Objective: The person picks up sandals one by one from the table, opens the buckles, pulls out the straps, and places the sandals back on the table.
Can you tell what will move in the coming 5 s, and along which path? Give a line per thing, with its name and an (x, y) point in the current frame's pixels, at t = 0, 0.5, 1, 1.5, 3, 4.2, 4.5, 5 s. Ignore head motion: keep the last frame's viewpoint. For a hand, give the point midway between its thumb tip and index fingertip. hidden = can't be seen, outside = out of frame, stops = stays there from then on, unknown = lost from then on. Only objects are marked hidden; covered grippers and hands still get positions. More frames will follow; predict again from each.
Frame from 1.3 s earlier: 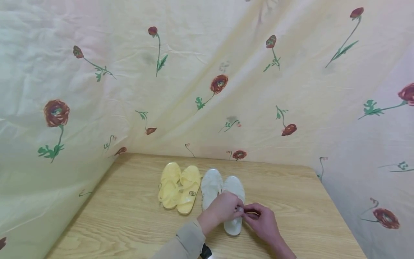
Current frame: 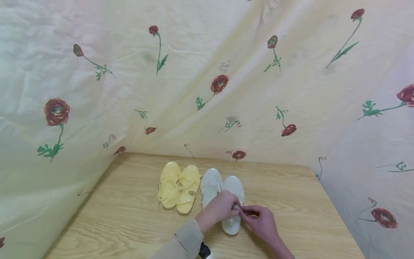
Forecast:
right hand: (246, 211) (247, 211) (248, 211) (256, 210) (247, 210) stops

